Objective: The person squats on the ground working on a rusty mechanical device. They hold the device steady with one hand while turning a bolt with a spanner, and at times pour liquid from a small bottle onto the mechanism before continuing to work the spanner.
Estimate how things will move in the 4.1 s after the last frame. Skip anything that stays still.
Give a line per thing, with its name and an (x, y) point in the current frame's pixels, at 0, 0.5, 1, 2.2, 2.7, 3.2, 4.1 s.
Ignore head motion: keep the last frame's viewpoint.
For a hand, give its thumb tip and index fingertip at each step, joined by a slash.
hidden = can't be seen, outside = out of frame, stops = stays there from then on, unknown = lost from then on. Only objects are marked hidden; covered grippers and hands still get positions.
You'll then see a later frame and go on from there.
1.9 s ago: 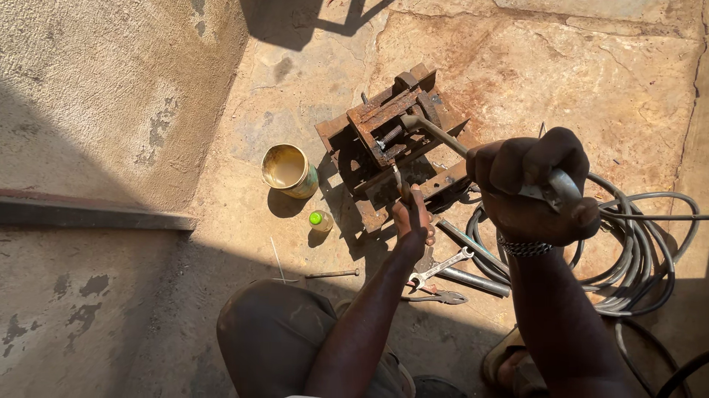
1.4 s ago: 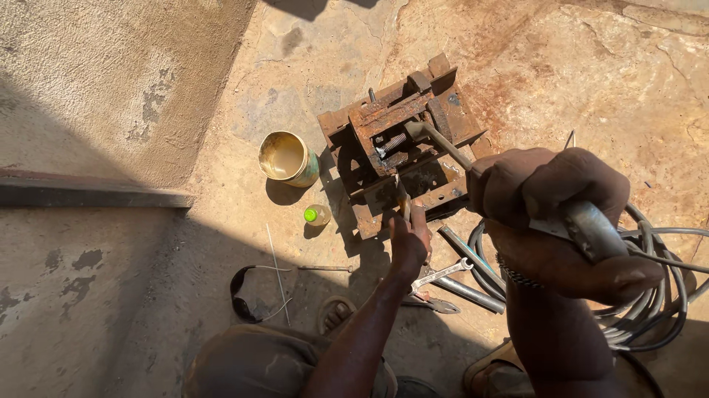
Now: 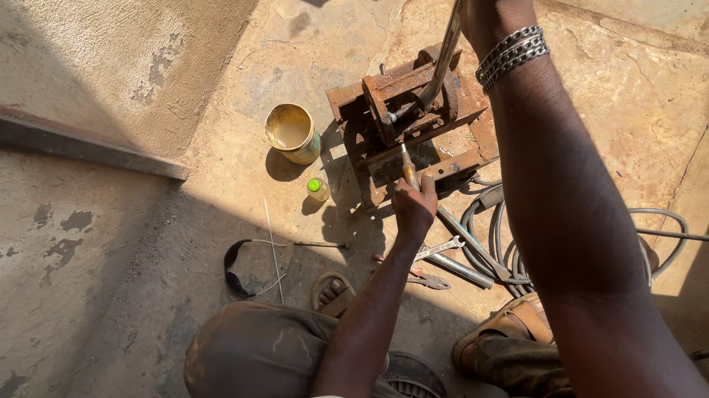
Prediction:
long L-shaped socket spanner: hidden (490, 56) (466, 78) (458, 76) (452, 29) (448, 48) (478, 138)
wooden-handled screwdriver: (409, 170) (411, 157) (412, 158) (408, 155) (408, 160) (415, 154) (422, 159)
left hand: (425, 172)/(414, 185) (406, 157)/(425, 178) (406, 151)/(423, 174) (417, 159)/(419, 175) (420, 163)/(423, 178) (420, 156)/(432, 175) (425, 155)/(433, 173)

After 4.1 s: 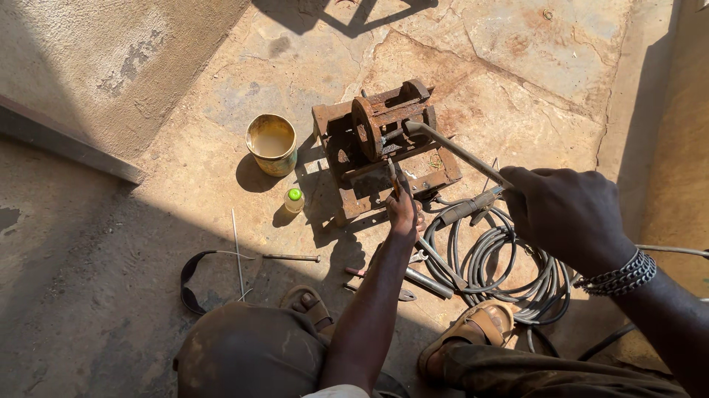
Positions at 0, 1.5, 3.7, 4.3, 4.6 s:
left hand: (400, 178)/(404, 195) (397, 173)/(415, 194) (392, 174)/(405, 195) (391, 171)/(407, 193) (385, 172)/(400, 193)

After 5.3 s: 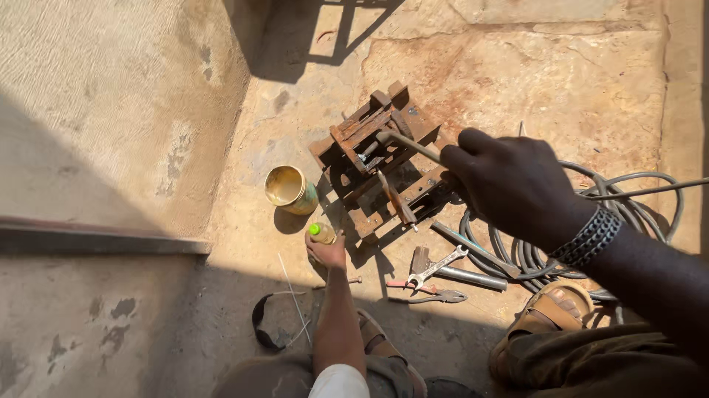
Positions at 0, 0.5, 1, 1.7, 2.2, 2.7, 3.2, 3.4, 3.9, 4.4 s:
small bottle with green cap: (322, 233) (298, 187) (320, 144) (365, 100) (354, 101) (391, 101) (390, 99) (387, 97) (390, 95) (301, 138)
left hand: (338, 230)/(309, 232) (319, 179)/(283, 171) (315, 165)/(309, 125) (367, 110)/(349, 70) (373, 102)/(345, 65) (407, 111)/(387, 74) (408, 108)/(385, 71) (407, 106)/(382, 70) (409, 104)/(384, 68) (305, 129)/(277, 116)
right hand: (447, 176)/(461, 166) (440, 172)/(442, 159) (442, 162)/(446, 152) (440, 163)/(441, 152) (445, 161)/(453, 152) stops

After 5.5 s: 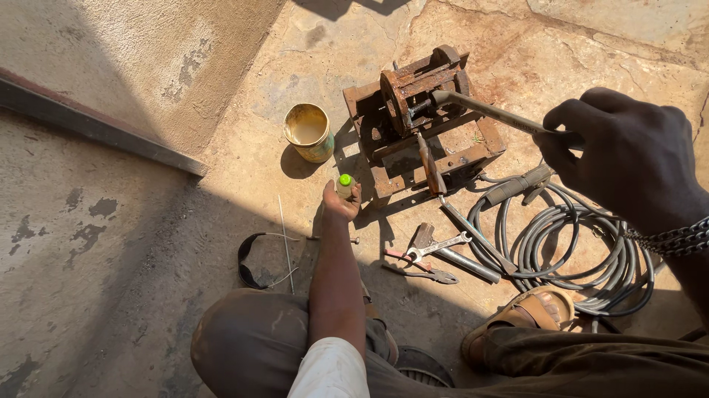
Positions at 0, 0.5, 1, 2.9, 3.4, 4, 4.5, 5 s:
long L-shaped socket spanner: (498, 114) (505, 111) (497, 111) (485, 49) (493, 49) (500, 50) (497, 81) (506, 114)
wooden-handled screwdriver: (430, 166) (430, 166) (437, 165) (427, 159) (426, 160) (428, 150) stops
left hand: (329, 178)/(354, 179) (398, 165)/(395, 171) (417, 147)/(433, 162) (438, 173)/(429, 173) (441, 177)/(428, 177) (433, 154)/(443, 170) (433, 153)/(442, 171) (429, 150)/(438, 168)
right hand: (537, 137)/(557, 134) (534, 137)/(546, 134) (535, 137)/(530, 132) outside/(570, 11) unknown

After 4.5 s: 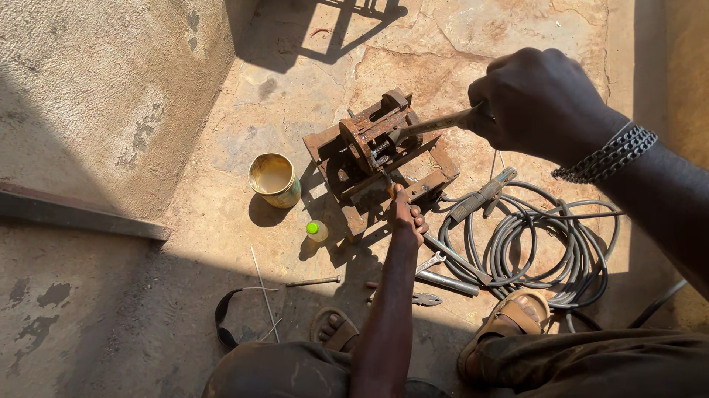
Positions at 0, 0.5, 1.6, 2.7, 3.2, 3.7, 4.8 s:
long L-shaped socket spanner: (441, 123) (455, 151) (388, 75) (462, 158) (423, 94) hidden (445, 142)
wooden-handled screwdriver: (392, 188) (387, 187) (386, 191) (381, 185) (384, 192) (382, 192) (375, 189)
left hand: (395, 186)/(406, 201) (390, 184)/(402, 199) (395, 190)/(403, 209) (376, 187)/(396, 203) (393, 190)/(400, 202) (383, 191)/(396, 210) (374, 185)/(389, 203)
right hand: (465, 126)/(491, 115) (479, 173)/(478, 150) (366, 0)/(375, 14) (488, 186)/(501, 179) outside/(458, 41) unknown

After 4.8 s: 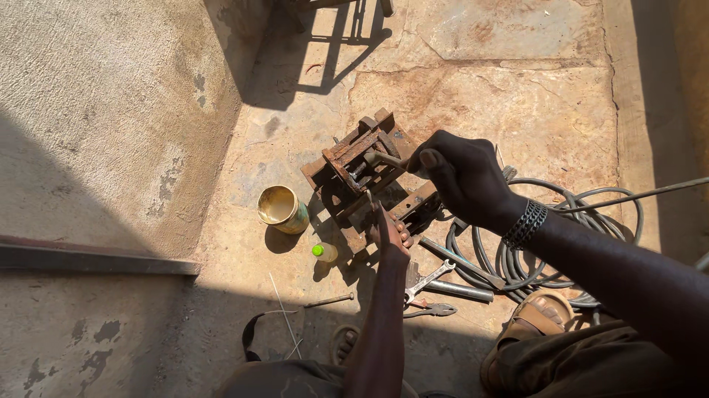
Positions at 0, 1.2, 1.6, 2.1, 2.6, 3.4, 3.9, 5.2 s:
long L-shaped socket spanner: (397, 163) (389, 155) (367, 120) (364, 133) (368, 136) (380, 131) (380, 132) (378, 125)
wooden-handled screwdriver: (374, 207) (388, 220) (384, 210) (390, 217) (388, 213) (420, 239) (418, 235) (396, 209)
rusty metal mechanical device: (370, 185) (372, 183) (374, 182) (372, 188) (370, 187) (390, 191) (392, 191) (386, 185)
left hand: (372, 203)/(390, 218) (383, 221)/(404, 231) (379, 209)/(399, 219) (411, 229)/(398, 227) (402, 213)/(400, 215) (436, 248)/(443, 257) (435, 241)/(443, 249) (417, 219)/(394, 212)
right hand: (424, 154)/(420, 166) (397, 140)/(405, 144) (327, 55)/(345, 66) (303, 58)/(324, 68) (297, 67)/(323, 78) (344, 67)/(359, 80) (343, 66)/(357, 77) (340, 54)/(355, 69)

